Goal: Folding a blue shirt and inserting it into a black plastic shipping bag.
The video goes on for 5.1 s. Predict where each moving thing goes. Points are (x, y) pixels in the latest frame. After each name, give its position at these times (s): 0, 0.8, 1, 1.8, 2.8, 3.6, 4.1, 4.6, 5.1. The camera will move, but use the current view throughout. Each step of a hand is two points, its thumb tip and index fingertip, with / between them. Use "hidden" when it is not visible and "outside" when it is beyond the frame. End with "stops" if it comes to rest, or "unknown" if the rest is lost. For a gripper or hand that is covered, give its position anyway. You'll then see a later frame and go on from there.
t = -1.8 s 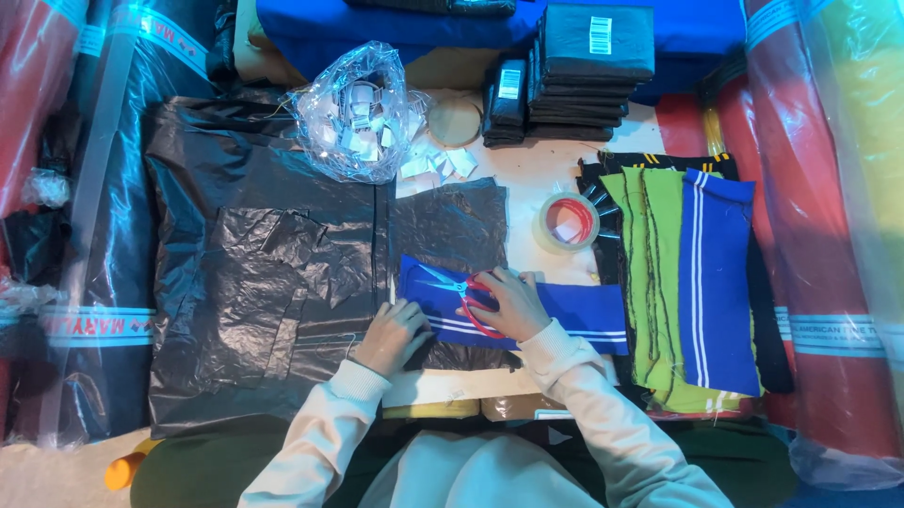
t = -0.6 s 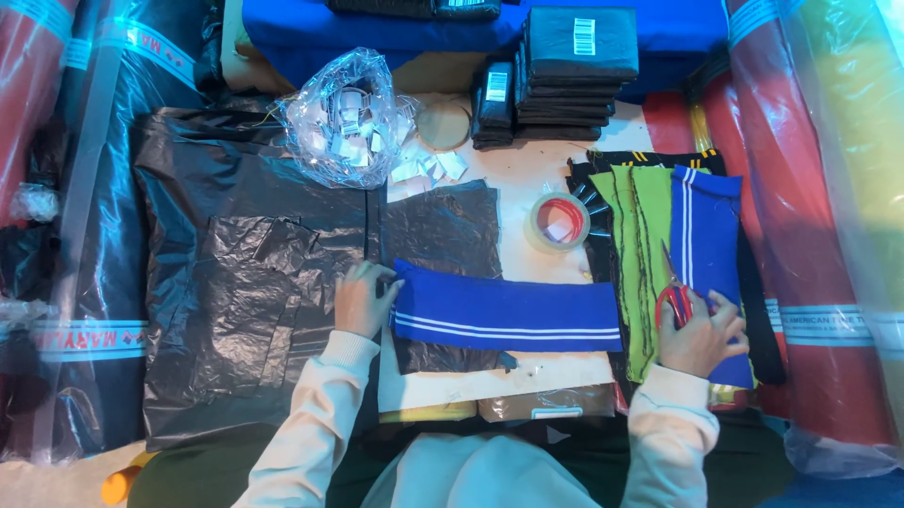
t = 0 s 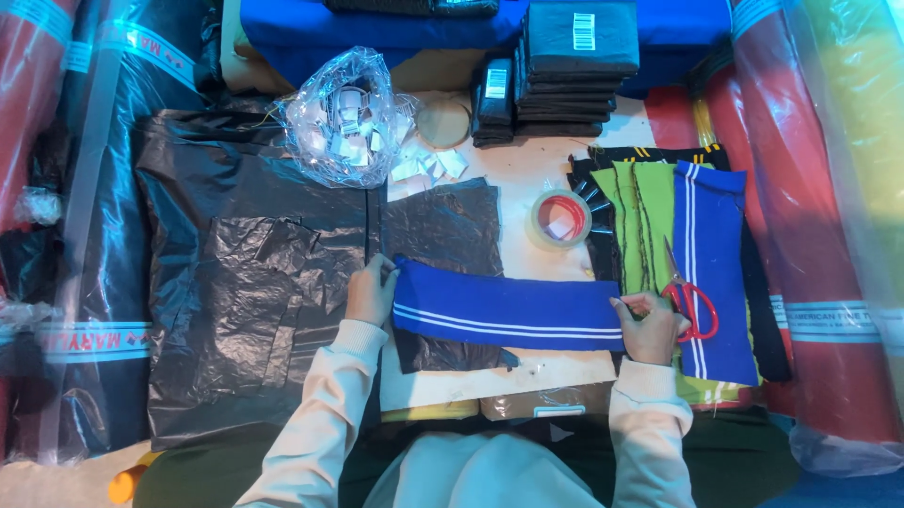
blue fabric with white stripes: (506, 310) (509, 305) (495, 300) (458, 294) (480, 293) (467, 298) (466, 293) (489, 296) (455, 270)
left hand: (396, 273)/(394, 271) (504, 328)/(509, 290) (520, 330)/(525, 293) (411, 278)/(406, 274) (508, 325)/(504, 270) (450, 292)/(443, 292) (455, 306)/(454, 273) (449, 310)/(425, 274) (439, 313)/(414, 275)
right hand: (611, 304)/(621, 302) (625, 292)/(630, 281) (572, 275)/(581, 268) (472, 310)/(466, 298) (503, 280)/(519, 281) (463, 294)/(462, 293) (465, 311)/(458, 280) (491, 298)/(501, 286) (459, 265)/(469, 250)

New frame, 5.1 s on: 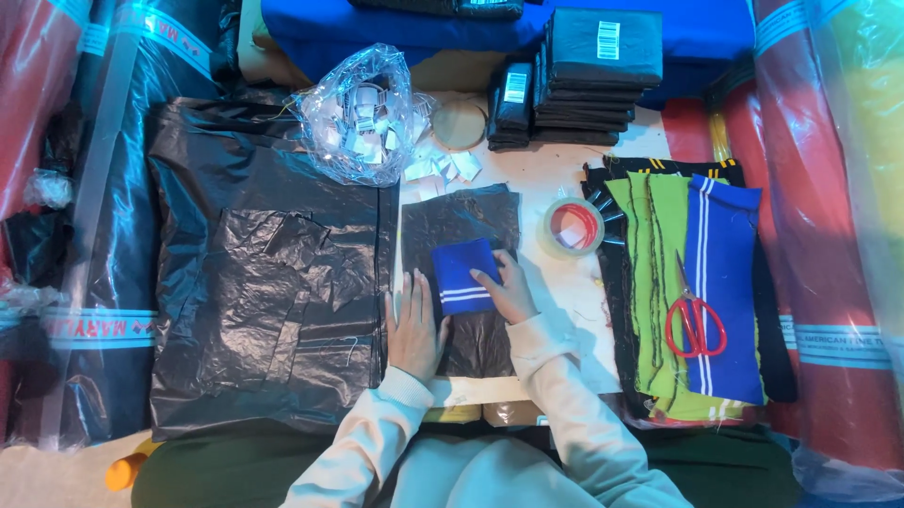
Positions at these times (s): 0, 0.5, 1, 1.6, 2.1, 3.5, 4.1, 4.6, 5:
left hand: (448, 318)/(425, 279) (445, 324)/(456, 284) (443, 306)/(443, 289) (445, 282)/(436, 264) (445, 284)/(461, 262) (469, 297)/(473, 273) (451, 270)/(451, 254) (436, 376)/(439, 336) (452, 335)/(443, 325)
right hand: (471, 271)/(481, 256) (461, 288)/(493, 252) (477, 274)/(474, 258) (448, 305)/(445, 268) (501, 280)/(506, 260) (499, 298)/(472, 283) (472, 308)/(462, 282) (471, 298)/(463, 268) (470, 305)/(471, 292)

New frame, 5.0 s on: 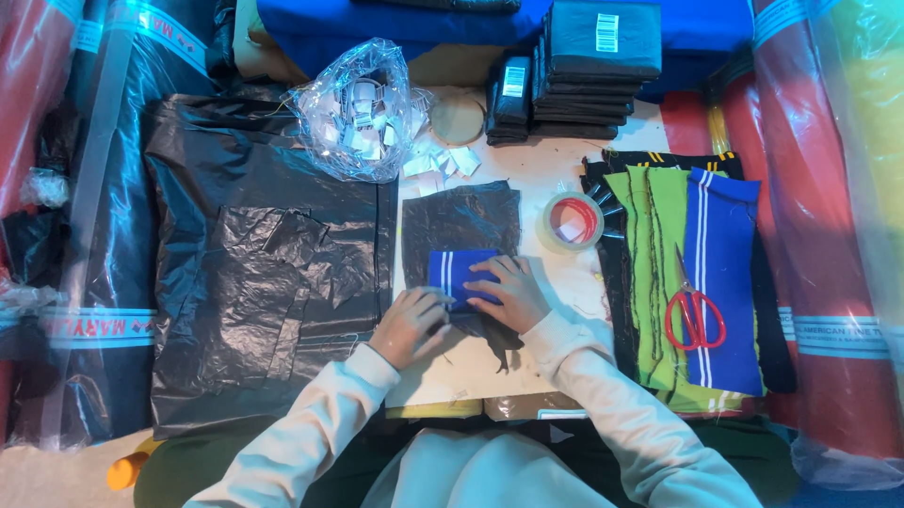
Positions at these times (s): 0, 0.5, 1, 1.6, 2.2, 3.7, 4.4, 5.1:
blue fabric with white stripes: (463, 279) (464, 272) (464, 258) (464, 258) (464, 258) hidden hidden hidden
small black plastic sheet: (462, 268) (461, 252) (461, 251) (460, 251) (463, 250) (457, 243) stops
left hand: (451, 331)/(441, 320) (441, 296)/(440, 288) (437, 271)/(420, 265) (433, 279)/(420, 280) (459, 307)/(460, 298) (447, 254)/(442, 234) (441, 248)/(438, 241) (437, 243)/(434, 235)
right hand: (469, 300)/(469, 287) (482, 310)/(492, 301) (506, 268)/(510, 265) (515, 266)/(522, 262) (475, 292)/(470, 280) (477, 249)/(483, 238) (456, 302)/(456, 265) (464, 278)/(473, 239)

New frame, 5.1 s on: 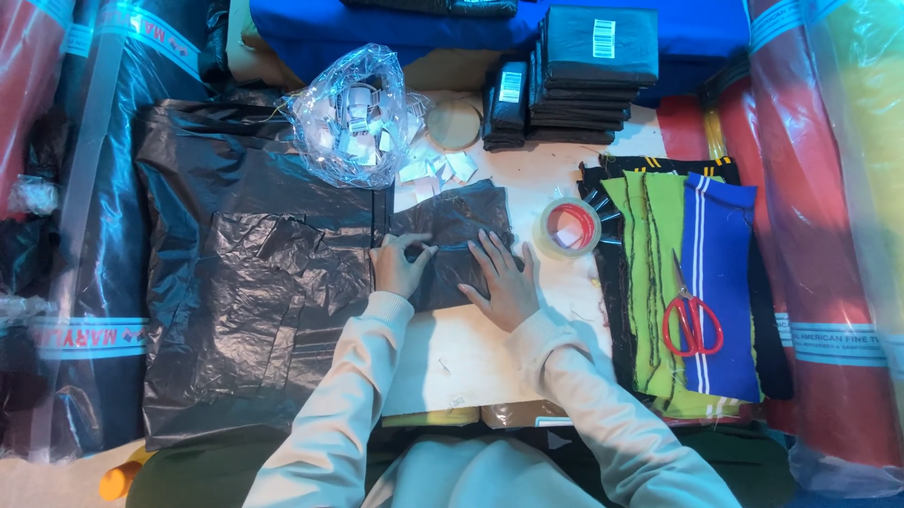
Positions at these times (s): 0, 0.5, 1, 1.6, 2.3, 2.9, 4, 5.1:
small black plastic sheet: (452, 248) (455, 242) (452, 244) (444, 251) (455, 271) stops
left hand: (432, 250)/(430, 241) (458, 280)/(459, 254) (472, 285)/(469, 249) (473, 287)/(476, 258) (467, 295)/(463, 273) (431, 277)/(445, 254) (444, 300)/(454, 292) (441, 287)/(421, 252)
right hand: (460, 284)/(469, 245) (466, 268)/(470, 242) (472, 249)/(473, 244) (450, 212)/(447, 191) (460, 263)/(454, 264) (463, 284)/(462, 286) (487, 304)/(490, 302) (447, 290)/(466, 241)

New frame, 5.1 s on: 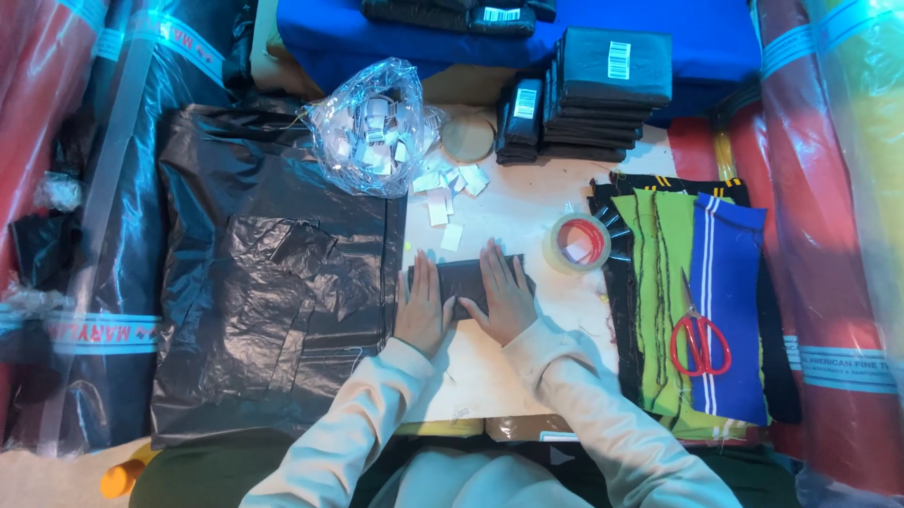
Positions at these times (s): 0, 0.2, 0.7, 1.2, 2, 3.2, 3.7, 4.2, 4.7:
left hand: (453, 296)/(434, 260) (453, 298)/(428, 261) (444, 329)/(423, 293) (447, 336)/(429, 295) (455, 320)/(458, 296) (477, 303)/(471, 269) (479, 316)/(471, 270) (476, 308)/(469, 272) (476, 308)/(467, 268)
right hand: (459, 300)/(479, 252) (461, 300)/(491, 248) (465, 299)/(486, 250) (478, 316)/(469, 305) (485, 316)/(482, 307) (490, 308)/(495, 278) (477, 338)/(479, 270) (485, 329)/(476, 275) (484, 325)/(496, 270)

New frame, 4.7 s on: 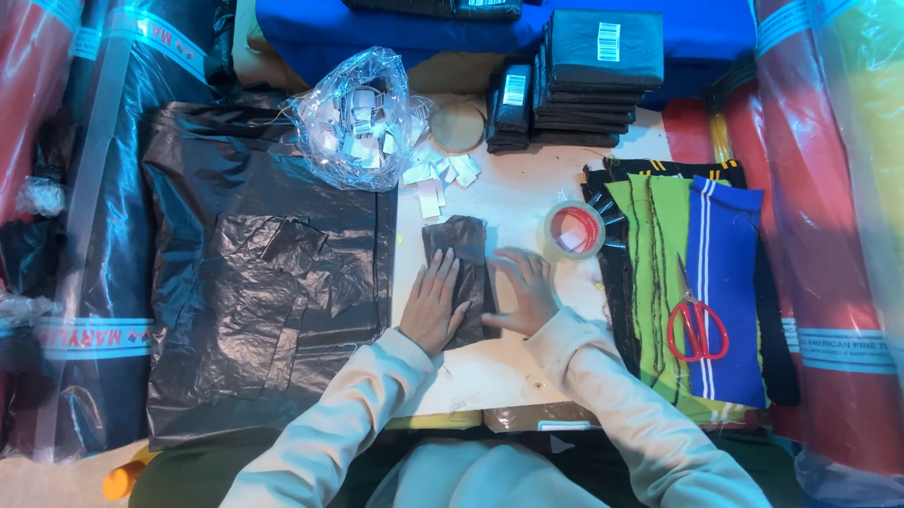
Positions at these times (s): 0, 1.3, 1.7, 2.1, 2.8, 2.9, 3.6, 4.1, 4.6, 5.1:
left hand: (469, 302)/(458, 262) (472, 306)/(455, 290) (468, 313)/(469, 289) (466, 313)/(472, 287) (463, 297)/(464, 292) (464, 297)/(465, 290) (469, 298)/(469, 274) (473, 305)/(470, 270) (478, 309)/(483, 263) (479, 309)/(488, 266)
right hand: (477, 318)/(488, 262) (472, 310)/(474, 281) (459, 318)/(452, 257) (463, 316)/(474, 265) (470, 322)/(486, 265) (474, 278)/(486, 246) (465, 260)/(451, 252) (458, 250)/(447, 244) (485, 289)/(492, 272) (482, 288)/(488, 271)

